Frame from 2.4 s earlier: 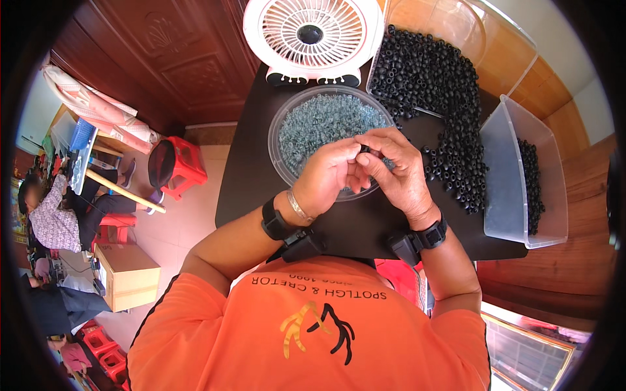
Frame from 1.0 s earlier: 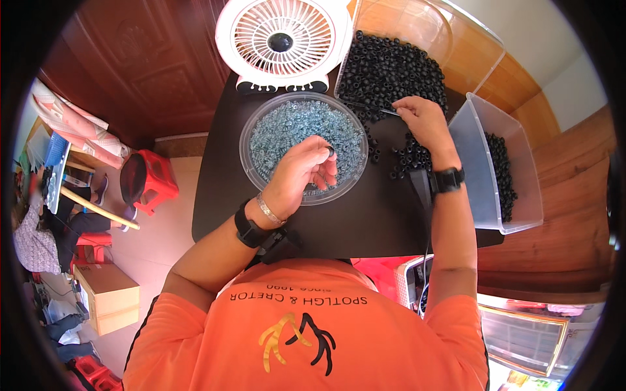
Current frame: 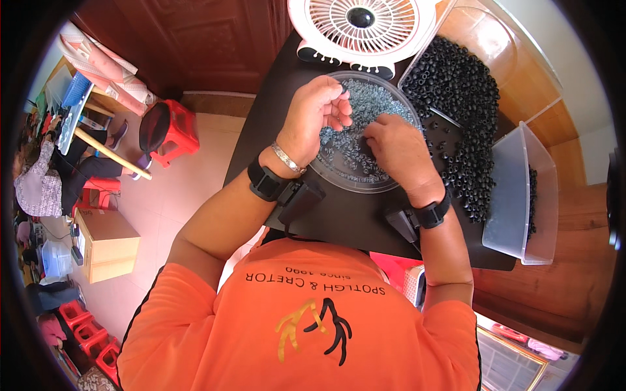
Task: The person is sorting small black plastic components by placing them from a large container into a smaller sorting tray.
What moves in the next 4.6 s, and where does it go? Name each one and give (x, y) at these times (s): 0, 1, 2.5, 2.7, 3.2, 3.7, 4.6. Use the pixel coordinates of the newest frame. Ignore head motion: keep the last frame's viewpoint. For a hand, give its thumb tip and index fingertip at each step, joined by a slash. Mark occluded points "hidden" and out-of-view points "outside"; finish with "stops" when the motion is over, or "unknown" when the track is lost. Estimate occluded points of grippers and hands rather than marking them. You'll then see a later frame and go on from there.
small black plastic shell: (343, 90) (369, 123) (360, 106) (364, 111) (371, 126) (369, 117) (357, 121)
left hand: (337, 86)/(345, 97) (365, 119)/(366, 128) (351, 104)/(360, 115) (356, 105)/(364, 117) (367, 121)/(368, 133) (362, 111)/(367, 124) (353, 118)/(357, 123)
right hand: (373, 141)/(370, 140) (376, 126)/(376, 125) (380, 122)/(378, 121) (379, 120)/(377, 119) (386, 125)/(388, 121) (380, 134)/(383, 110) unknown

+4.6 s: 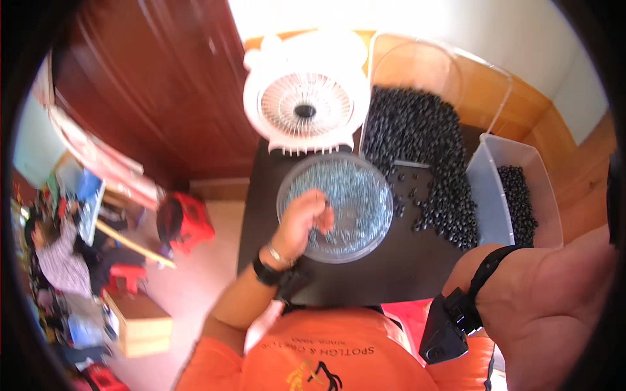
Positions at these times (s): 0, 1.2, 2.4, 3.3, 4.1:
right hand: (533, 311)/(603, 226) (580, 268)/(601, 259) (562, 297)/(593, 287) (422, 167)/(419, 164) (343, 204)/(339, 198)

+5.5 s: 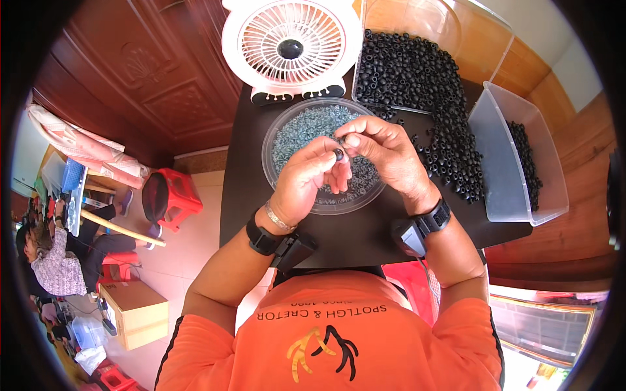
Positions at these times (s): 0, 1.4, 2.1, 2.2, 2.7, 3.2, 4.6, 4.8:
small black plastic shell: (338, 154) (334, 152) (338, 153) (339, 154) (331, 154) (533, 120) hidden hidden
small black plastic cap: (341, 140) (338, 150) (341, 152) (342, 153) (334, 154) hidden hidden hidden
left hand: (329, 149)/(340, 160) (330, 149)/(341, 156) (328, 150)/(342, 155) (329, 151)/(343, 158) (322, 149)/(336, 156) (331, 152)/(343, 160) (324, 146)/(342, 149) (316, 140)/(332, 148)
right hand: (349, 139)/(338, 138) (344, 146)/(347, 147) (342, 158)/(339, 142) (343, 160)/(341, 147) (337, 162)/(337, 150) (534, 122)/(545, 112) (338, 157)/(335, 139) (339, 155)/(335, 139)

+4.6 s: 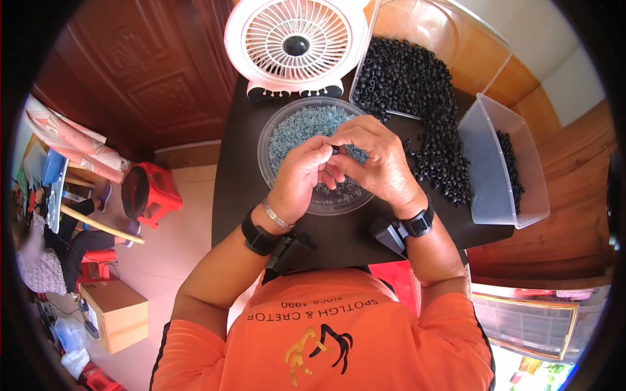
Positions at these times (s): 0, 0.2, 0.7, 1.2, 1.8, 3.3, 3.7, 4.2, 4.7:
small black plastic shell: (335, 149) (327, 144) (301, 128) (325, 141) (333, 148) (323, 142) (336, 155) (333, 164) (336, 166)
left hand: (325, 146)/(341, 150) (318, 139)/(331, 147) (292, 127)/(306, 134) (310, 135)/(320, 141) (327, 146)/(336, 155) (313, 137)/(324, 148) (333, 151)/(337, 157) (333, 164)/(337, 166) (337, 166)/(339, 167)
right hand: (339, 157)/(338, 140) (339, 155)/(338, 139) (346, 159)/(344, 156) (336, 144)/(336, 144) (338, 139)/(335, 147) (335, 144)/(334, 152) (340, 139)/(341, 151) (335, 148)/(336, 162) (336, 148)/(335, 164)

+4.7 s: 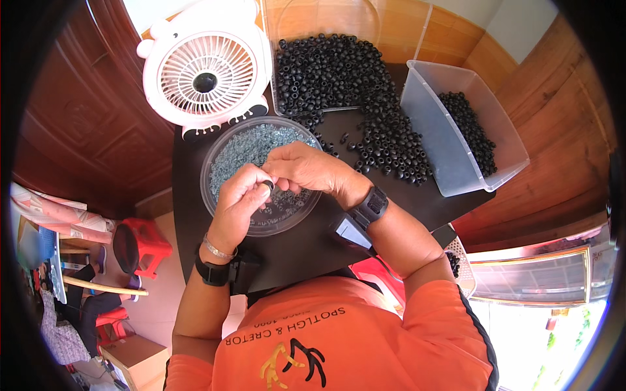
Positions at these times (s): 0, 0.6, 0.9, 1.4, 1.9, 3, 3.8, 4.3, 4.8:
small black plastic shell: (268, 186) (239, 161) (255, 167) (257, 171) (259, 174) (263, 171) (262, 177) (262, 175) (256, 170)
left hand: (268, 186)/(272, 185) (229, 161)/(245, 165) (247, 166)/(260, 171) (238, 164)/(253, 169) (252, 174)/(261, 182) (252, 171)/(267, 175) (250, 173)/(269, 177) (248, 172)/(267, 173) (248, 170)/(260, 171)
right hand: (264, 169)/(271, 183) (267, 162)/(263, 160) (264, 161)/(260, 160) (253, 184)/(245, 163) (347, 127)/(355, 126) (268, 157)/(263, 148) (268, 165)/(261, 157) stops

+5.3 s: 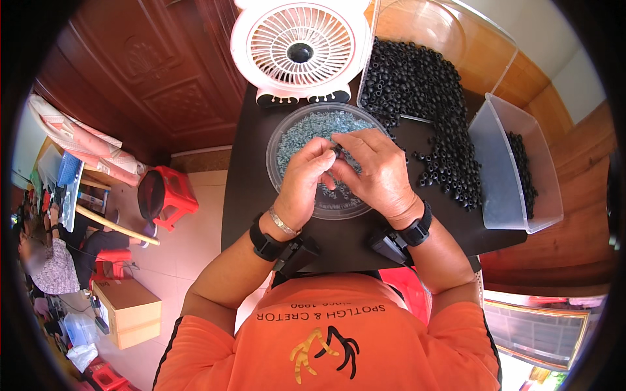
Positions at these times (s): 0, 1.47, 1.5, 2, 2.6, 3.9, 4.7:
left hand: (329, 151)/(341, 151) (329, 159)/(336, 167) (329, 160)/(337, 168) (328, 155)/(344, 156) (319, 157)/(340, 166) (277, 150)/(292, 155) (309, 175)/(320, 184)
right hand: (341, 162)/(341, 137) (337, 169)/(349, 164) (337, 169)/(349, 165) (336, 166)/(341, 149) (573, 208)/(595, 195) (550, 319)/(555, 315) unknown

